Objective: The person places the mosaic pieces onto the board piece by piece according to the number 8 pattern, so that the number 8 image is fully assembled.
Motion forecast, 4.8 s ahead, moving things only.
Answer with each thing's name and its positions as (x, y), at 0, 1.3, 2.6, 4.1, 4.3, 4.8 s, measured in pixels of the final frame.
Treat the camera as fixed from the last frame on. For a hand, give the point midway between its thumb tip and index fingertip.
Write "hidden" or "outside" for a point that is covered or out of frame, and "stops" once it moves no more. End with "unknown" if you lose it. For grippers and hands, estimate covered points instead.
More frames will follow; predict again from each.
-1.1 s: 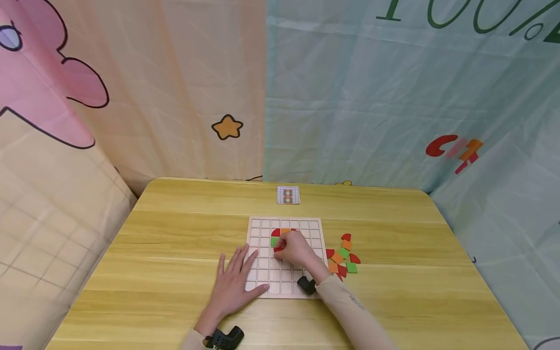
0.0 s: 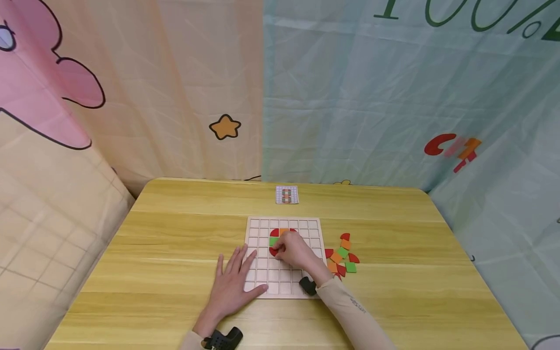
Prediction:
orange square mosaic piece: (345, 244) hidden (351, 244) (318, 244) (304, 247) (287, 249)
right hand: (272, 255) (312, 248) (353, 247) (320, 246) (305, 248) (288, 250)

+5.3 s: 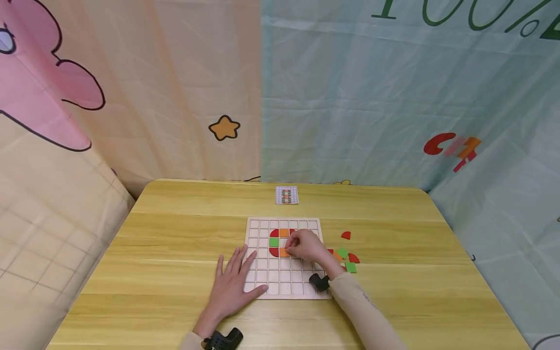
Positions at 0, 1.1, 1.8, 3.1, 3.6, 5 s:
red quarter-circle mosaic piece: (331, 251) hidden (329, 252) (323, 246) (299, 253) (295, 251)
right hand: (285, 252) (310, 247) (326, 255) (322, 247) (298, 252) (298, 255)

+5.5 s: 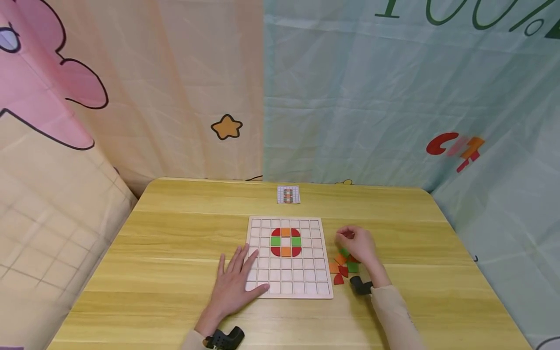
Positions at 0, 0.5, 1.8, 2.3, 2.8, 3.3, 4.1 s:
red quarter-circle mosaic piece: (348, 234) (348, 235) (341, 237) (338, 234) (322, 235) (292, 250) (276, 261)
right hand: (336, 237) (349, 235) (343, 240) (341, 238) (324, 239) (293, 249) (277, 260)

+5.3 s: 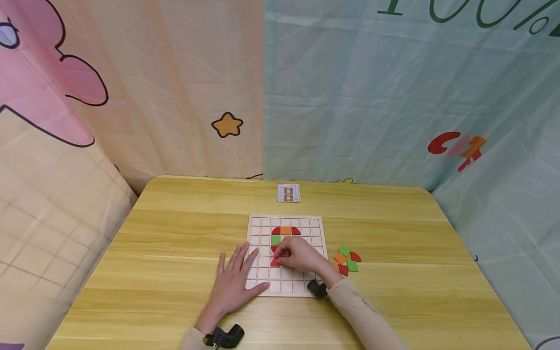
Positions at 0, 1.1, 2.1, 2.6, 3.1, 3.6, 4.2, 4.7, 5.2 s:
orange square mosaic piece: (339, 258) (339, 258) (339, 257) (339, 257) (339, 256) (339, 256) (325, 253) (301, 259) (290, 261)
right hand: (274, 262) (281, 270) (335, 261) (340, 261) (339, 258) (339, 259) (327, 256) (303, 258) (291, 261)

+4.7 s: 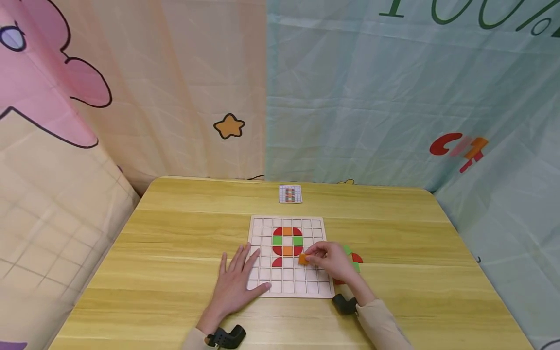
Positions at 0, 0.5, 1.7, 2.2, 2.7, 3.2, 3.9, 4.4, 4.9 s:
orange square mosaic piece: (303, 260) (292, 262) stops
right hand: (305, 259) (293, 262) (287, 262) (293, 261) (321, 260) (345, 256) (351, 258) stops

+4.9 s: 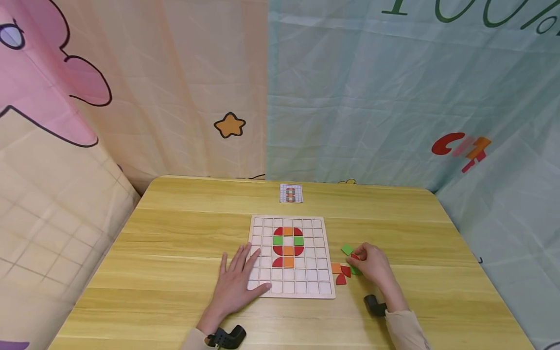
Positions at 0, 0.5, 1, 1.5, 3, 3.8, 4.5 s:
red quarter-circle mosaic piece: (356, 257) (355, 258) (353, 256) (354, 257) (330, 259) (302, 261) (299, 262)
right hand: (351, 260) (352, 261) (352, 262) (352, 262) (329, 265) (300, 262) (297, 262)

